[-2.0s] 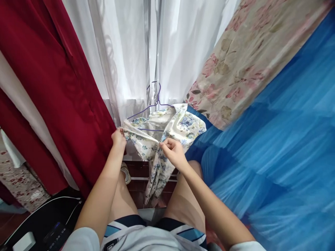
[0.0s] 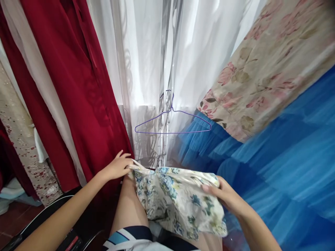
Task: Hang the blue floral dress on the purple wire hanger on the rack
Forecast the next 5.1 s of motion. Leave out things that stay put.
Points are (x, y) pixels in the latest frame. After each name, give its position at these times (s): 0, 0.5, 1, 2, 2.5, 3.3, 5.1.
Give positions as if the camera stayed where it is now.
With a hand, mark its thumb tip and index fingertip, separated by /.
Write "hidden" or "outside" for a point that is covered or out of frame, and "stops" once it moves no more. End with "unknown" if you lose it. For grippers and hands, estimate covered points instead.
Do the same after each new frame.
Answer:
blue floral dress: (178, 201) (160, 157) (159, 157) (163, 155) (163, 156) (164, 157) hidden
left hand: (130, 169)/(133, 171) (137, 128)/(136, 129) (139, 122)/(141, 124) unknown
right hand: (203, 188)/(197, 182) (184, 131)/(183, 134) (190, 143)/(198, 128) (204, 137)/(206, 137) unknown

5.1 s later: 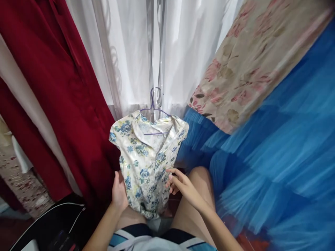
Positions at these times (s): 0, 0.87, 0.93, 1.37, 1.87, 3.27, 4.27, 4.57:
blue floral dress: hidden (148, 161) (148, 162) (152, 153) (147, 154) (150, 156) (155, 156) (158, 165)
right hand: (169, 177)/(165, 174) (169, 179)/(171, 186) (167, 181)/(169, 187) (153, 190)/(156, 191) (149, 193)/(151, 201) (154, 135)/(158, 140) (161, 152)/(163, 157) (171, 164)/(173, 166)

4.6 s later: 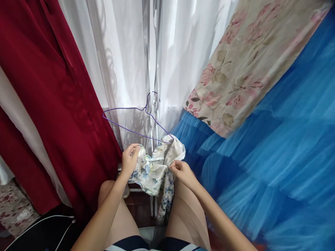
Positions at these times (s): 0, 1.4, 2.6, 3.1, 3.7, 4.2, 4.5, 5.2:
blue floral dress: (156, 169) (152, 162) (146, 168) (106, 193) (152, 167) (149, 162) (149, 162) (153, 160)
purple wire hanger: (141, 120) (141, 120) (123, 120) (122, 143) (151, 122) (156, 124) stops
left hand: (140, 149)/(141, 148) (113, 146)/(116, 147) (127, 112)/(125, 121) (155, 126)/(156, 121) (136, 153)/(133, 144) (143, 182)/(140, 175) (151, 197)/(149, 182) (141, 189)/(130, 174)
right hand: (169, 168)/(171, 170) (170, 124)/(170, 128) (167, 134)/(162, 141) (156, 158)/(161, 130) (179, 143)/(179, 119) (165, 179)/(164, 172) (168, 179)/(167, 187) (162, 189)/(168, 197)

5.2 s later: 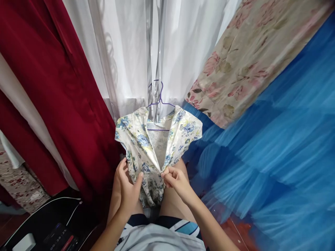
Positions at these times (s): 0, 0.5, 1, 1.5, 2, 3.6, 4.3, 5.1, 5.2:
blue floral dress: (153, 148) (159, 146) (156, 147) (153, 146) (159, 150) (174, 142) (178, 181) (168, 182) (170, 181)
left hand: (142, 172)/(131, 160) (155, 185)/(155, 188) (156, 190)/(158, 192) (156, 188)/(159, 189) (162, 119)/(162, 120) (178, 154)/(182, 149) (166, 167)/(169, 168) (128, 163)/(135, 162) (127, 155)/(132, 152)
right hand: (161, 173)/(166, 180) (157, 183)/(162, 189) (162, 153)/(163, 162) (159, 117)/(159, 123) (163, 121)/(166, 128) (157, 170)/(153, 163) (189, 176)/(190, 181) (200, 168)/(200, 173) (201, 162)/(199, 167)

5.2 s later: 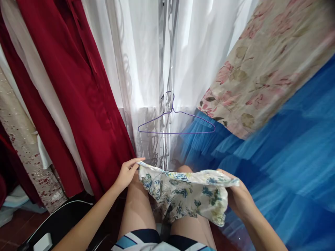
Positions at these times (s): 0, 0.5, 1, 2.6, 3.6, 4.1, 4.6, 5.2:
blue floral dress: (184, 194) (176, 192) (162, 157) (167, 162) hidden hidden (158, 162) (155, 162)
purple wire hanger: (175, 121) (175, 121) (175, 121) (175, 121) hidden hidden (165, 122) (165, 122)
left hand: (139, 163)/(144, 160) (143, 185)/(134, 186) (135, 130)/(138, 130) (139, 125)/(137, 128) unknown
right hand: (218, 176)/(216, 182) (215, 165)/(217, 169) (184, 136)/(181, 137) (214, 128)/(202, 132) (237, 176)/(220, 175) (215, 172)/(204, 176) (178, 178)/(174, 177) (170, 171)/(171, 178)

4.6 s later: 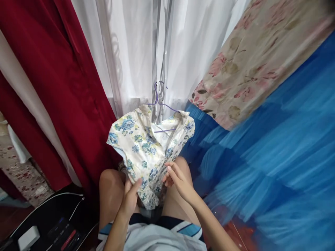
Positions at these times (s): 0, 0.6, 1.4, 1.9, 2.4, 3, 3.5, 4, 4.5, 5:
blue floral dress: (149, 153) (146, 153) (160, 148) (154, 147) (156, 144) (159, 145) (165, 148) (158, 152) (168, 174) (181, 176)
right hand: (169, 167)/(165, 167) (161, 161)/(162, 168) (152, 185)/(158, 191) (160, 131)/(168, 141) (159, 121)/(161, 126) (160, 133)/(164, 138) (171, 146)/(173, 151) (164, 153)/(163, 155) (166, 161)/(165, 162) (200, 154)/(209, 159)

